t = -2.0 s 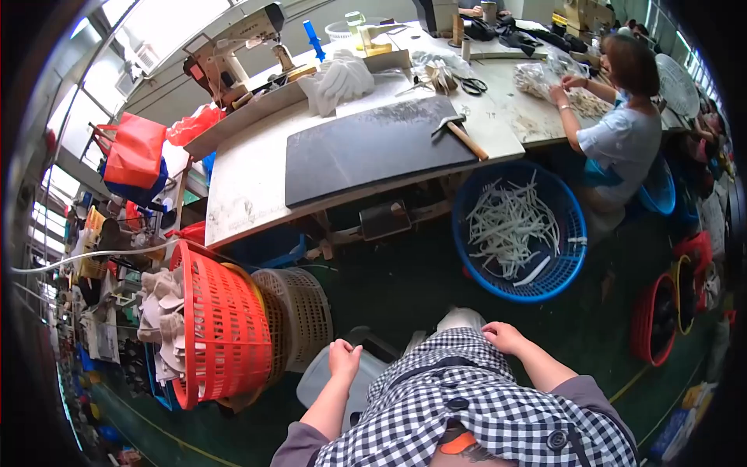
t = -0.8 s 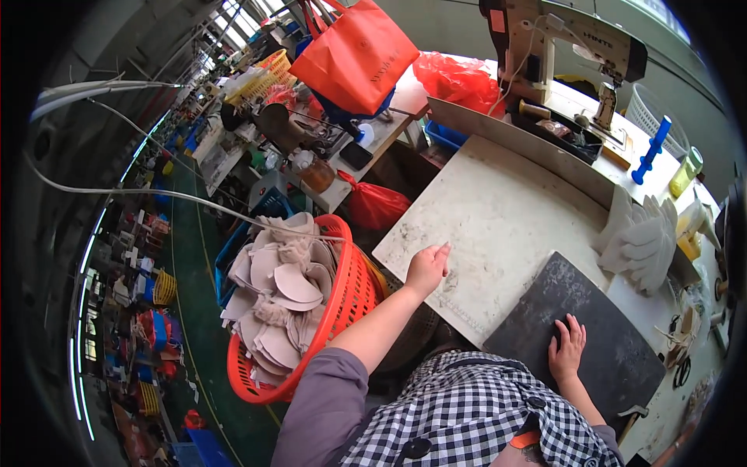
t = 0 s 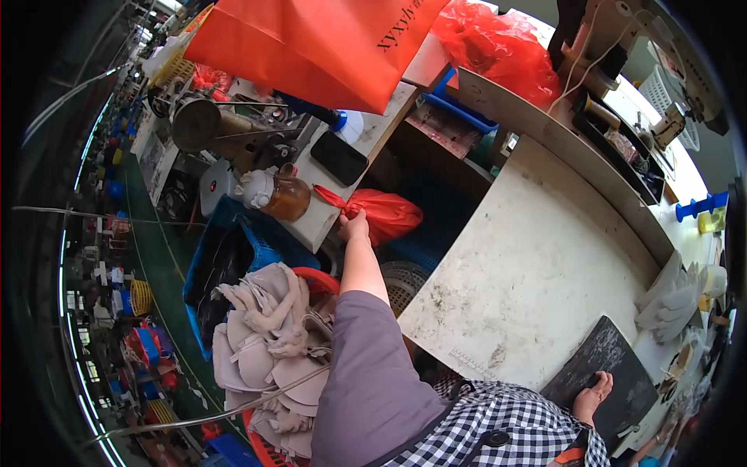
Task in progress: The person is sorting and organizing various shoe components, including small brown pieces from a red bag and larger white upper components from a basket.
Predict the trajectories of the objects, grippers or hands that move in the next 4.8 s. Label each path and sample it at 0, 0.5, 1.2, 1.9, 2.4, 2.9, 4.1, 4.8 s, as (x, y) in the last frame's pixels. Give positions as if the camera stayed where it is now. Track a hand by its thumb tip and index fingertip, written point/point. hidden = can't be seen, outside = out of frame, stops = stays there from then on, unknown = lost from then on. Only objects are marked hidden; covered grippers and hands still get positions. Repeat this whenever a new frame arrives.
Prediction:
red plastic bag of small brown pieces: (383, 215) (387, 229) (403, 226) (575, 424) (582, 438) (593, 427) (578, 397) (575, 429)
left hand: (362, 208)/(339, 212) (355, 211)/(346, 222) (392, 192)/(380, 198) (608, 413)/(594, 407) (604, 455)/(597, 443) (591, 426)/(594, 419) (536, 426)/(519, 416) (541, 421)/(553, 418)
right hand: (590, 392)/(600, 373) (592, 391)/(600, 375) (589, 384)/(598, 369) (606, 375)/(621, 358) (588, 423)/(602, 412) (608, 408)/(622, 398) (661, 318)/(661, 307) (571, 414)/(572, 411)

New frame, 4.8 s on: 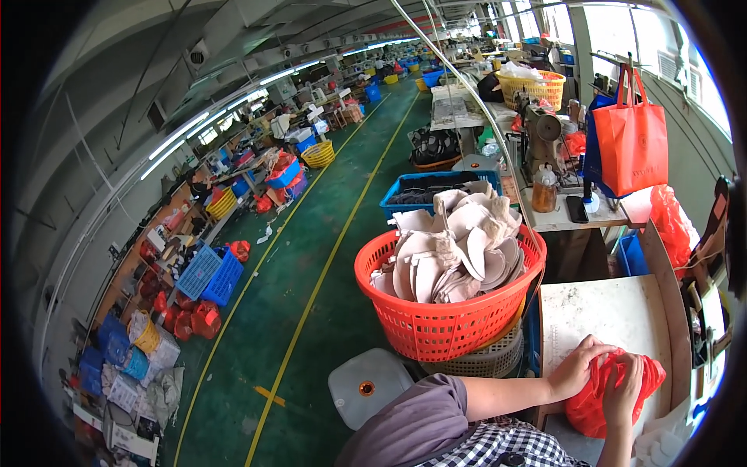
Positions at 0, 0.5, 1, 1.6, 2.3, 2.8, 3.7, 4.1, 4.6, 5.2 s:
red plastic bag of small brown pieces: (609, 395) (601, 391) (618, 378) (600, 394) (592, 395) (588, 401) (593, 381) (600, 378) (609, 370) (605, 367)
left hand: (597, 363)/(612, 351) (568, 341)/(578, 335) (559, 330)/(587, 340) (586, 392)/(610, 345) (544, 338)/(559, 341) (544, 363)/(545, 374) (556, 334)/(574, 335) (567, 341)/(570, 348) (590, 356)/(592, 355) (583, 334)/(595, 315)
right hand: (615, 373)/(622, 359) (652, 390)/(656, 379) (677, 423)/(680, 415) (604, 452)/(610, 446) (606, 453)/(627, 436) (648, 421)/(642, 412) (650, 393)/(634, 386) (651, 395)/(639, 392) (616, 391)/(616, 382) (600, 384)/(596, 377)

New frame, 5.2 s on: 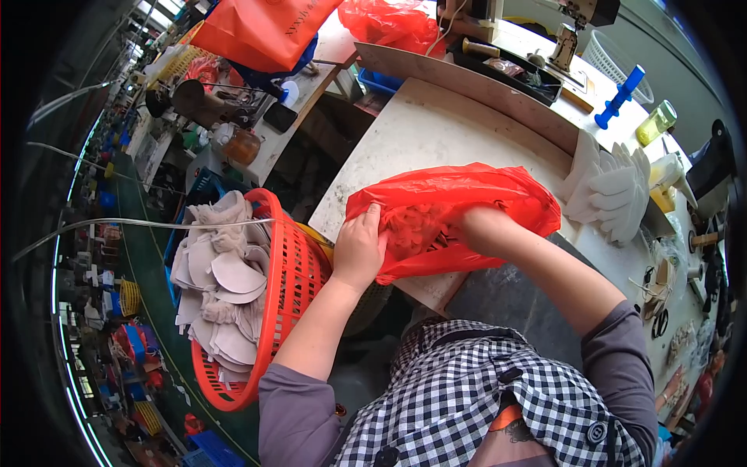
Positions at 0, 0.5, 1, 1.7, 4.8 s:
small clear bag of pale parts: hidden (436, 250) (517, 281) (634, 358) (680, 408)
left hand: (384, 231)/(375, 204) (376, 259)/(362, 236) (439, 292)/(434, 273) (520, 313)/(522, 299) unknown
right hand: (464, 233)/(453, 228) (469, 242)/(463, 237) (515, 238)/(490, 229) (602, 326)/(596, 316) (599, 383)/(610, 390)

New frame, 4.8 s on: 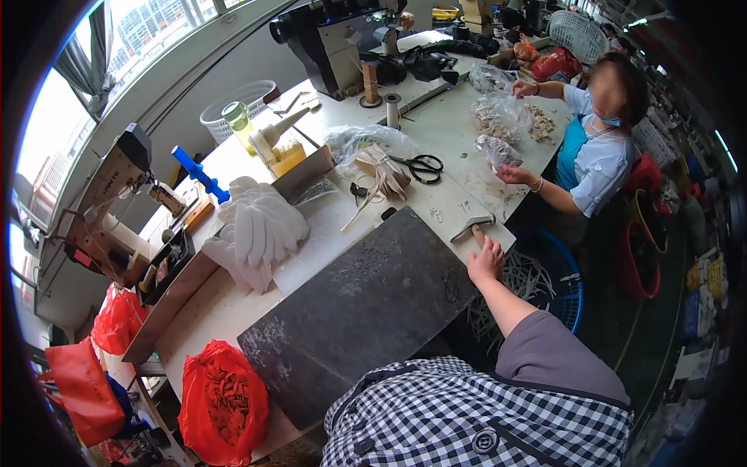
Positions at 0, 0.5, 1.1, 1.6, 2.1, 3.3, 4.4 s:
red plastic bag of small brown pieces: (224, 403) (224, 403) (224, 403) (224, 403) (224, 403) (224, 403) (239, 415)
right hand: (473, 254)/(488, 237) (470, 256)/(485, 240) (471, 254)/(484, 238) (472, 254)/(486, 238) (472, 256)/(485, 240) (475, 252)/(484, 231) (222, 331)/(221, 343)

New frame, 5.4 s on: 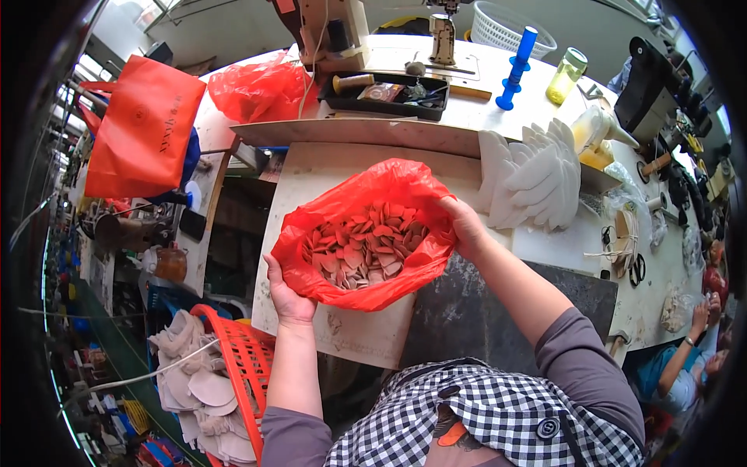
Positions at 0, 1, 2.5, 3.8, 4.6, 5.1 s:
red plastic bag of small brown pieces: (364, 236) (378, 199) (391, 231) stops
white fur-trimmed shoe upper: hidden hidden hidden (215, 443) (506, 320) (497, 310)
left hand: (266, 255)/(296, 234) (322, 229)/(327, 203) (296, 439)/(299, 433) (141, 450)/(136, 425) (467, 324)/(481, 312) (460, 340)/(461, 332)
right hand: (438, 199)/(425, 196) (441, 207)/(438, 198) (442, 360)/(424, 354) (392, 391)/(386, 372) (492, 356)/(488, 352) (486, 347)/(493, 331)

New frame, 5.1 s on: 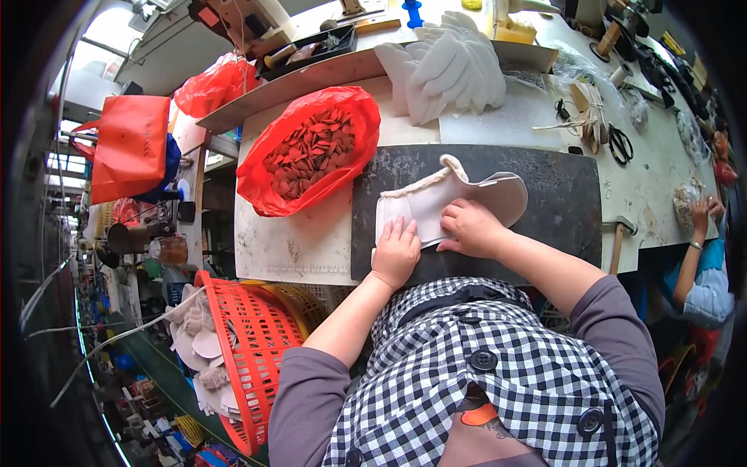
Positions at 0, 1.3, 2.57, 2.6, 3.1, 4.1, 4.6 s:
white fur-trimmed shoe upper: (446, 204) (458, 192) (460, 200) (461, 200) (447, 192) (495, 156) (495, 156)
flat white stiffener piece: hidden hidden (447, 63) (447, 63) (440, 55) (431, 162) (522, 183)
flat white stiffener piece: hidden hidden hidden hidden hidden (433, 198) (347, 219)
left hand: (414, 244)/(413, 235) (421, 207)/(420, 201) (426, 203)/(425, 202) (428, 207)/(426, 204) (426, 215)/(425, 191) (433, 156)/(434, 164) (306, 183)/(317, 183)
right hand: (444, 246)/(448, 229) (453, 247)/(441, 240) (443, 122)/(440, 121) (444, 115)/(442, 107) (435, 90)/(429, 71) (456, 163)/(446, 144) (532, 183)/(522, 160)

